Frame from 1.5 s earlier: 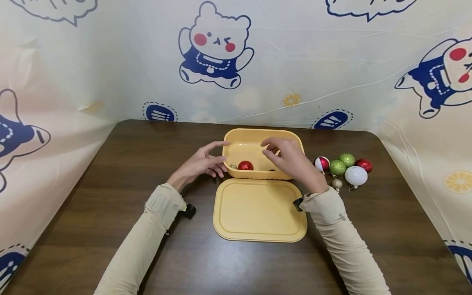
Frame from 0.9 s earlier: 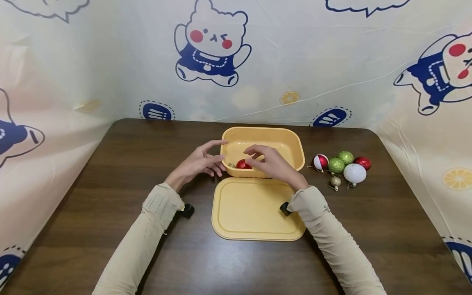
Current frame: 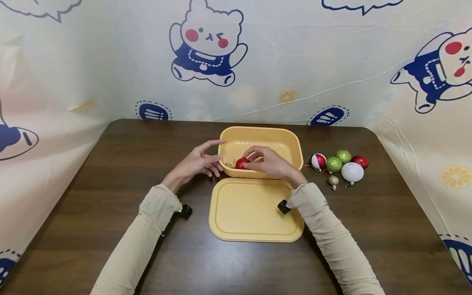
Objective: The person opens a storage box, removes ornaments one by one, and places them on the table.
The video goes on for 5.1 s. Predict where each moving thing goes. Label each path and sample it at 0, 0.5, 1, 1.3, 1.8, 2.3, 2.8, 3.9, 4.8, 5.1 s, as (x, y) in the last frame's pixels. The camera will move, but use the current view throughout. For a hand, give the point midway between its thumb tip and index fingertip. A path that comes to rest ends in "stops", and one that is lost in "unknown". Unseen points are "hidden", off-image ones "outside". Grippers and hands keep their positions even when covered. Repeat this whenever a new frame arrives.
shiny red ball ornament: (243, 165) (244, 161) (244, 158) (246, 155) (250, 148) (260, 141) (274, 137) (297, 142) (320, 156) (322, 164)
right hand: (237, 162) (237, 158) (237, 154) (239, 150) (244, 142) (253, 138) (266, 133) (291, 137) (314, 153) (315, 161)

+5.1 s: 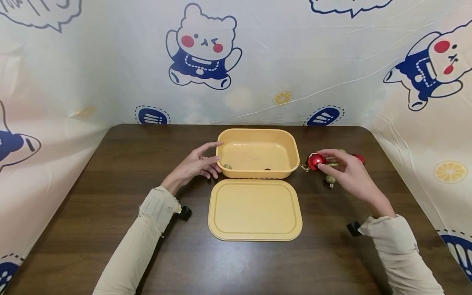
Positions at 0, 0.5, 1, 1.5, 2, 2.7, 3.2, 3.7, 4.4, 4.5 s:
shiny red ball ornament: (317, 162) (317, 171) (318, 174) stops
small dark red ornament: (267, 170) (267, 170) (267, 170) (267, 170) (267, 170) (267, 170) hidden hidden (266, 156) (266, 154)
right hand: (311, 160) (311, 170) (312, 171) (313, 169) (301, 160) (268, 152) (247, 159) (251, 168) (256, 152) (256, 151)

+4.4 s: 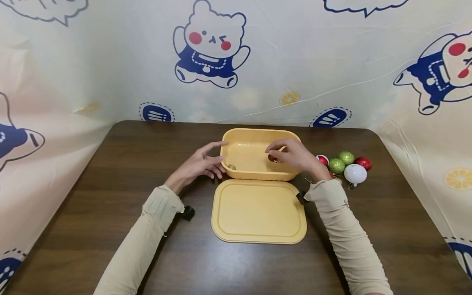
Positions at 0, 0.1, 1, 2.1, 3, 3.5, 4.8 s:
small dark red ornament: (272, 157) (272, 155) (277, 145) (301, 139) (326, 138) (327, 141) (326, 153)
right hand: (261, 153) (262, 152) (267, 145) (292, 139) (316, 138) (320, 140) (320, 150)

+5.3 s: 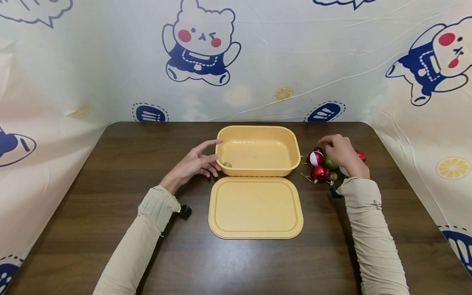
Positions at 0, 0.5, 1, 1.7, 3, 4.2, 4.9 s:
small gold ornament: (227, 165) (227, 165) (227, 165) (227, 165) hidden (239, 148) (247, 142)
right hand: (315, 145) (307, 138) (287, 139) (246, 155) (221, 166) (229, 148) (239, 141)

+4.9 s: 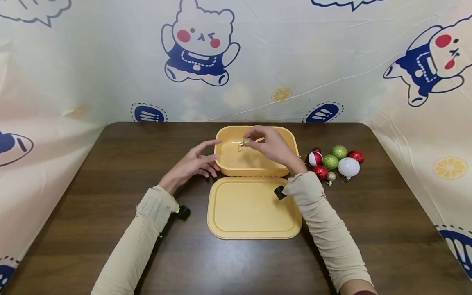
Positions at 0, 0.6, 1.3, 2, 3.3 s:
small gold ornament: (246, 142) (248, 142) (282, 147) (327, 132) hidden
right hand: (238, 141) (239, 141) (274, 146) (321, 128) (321, 147)

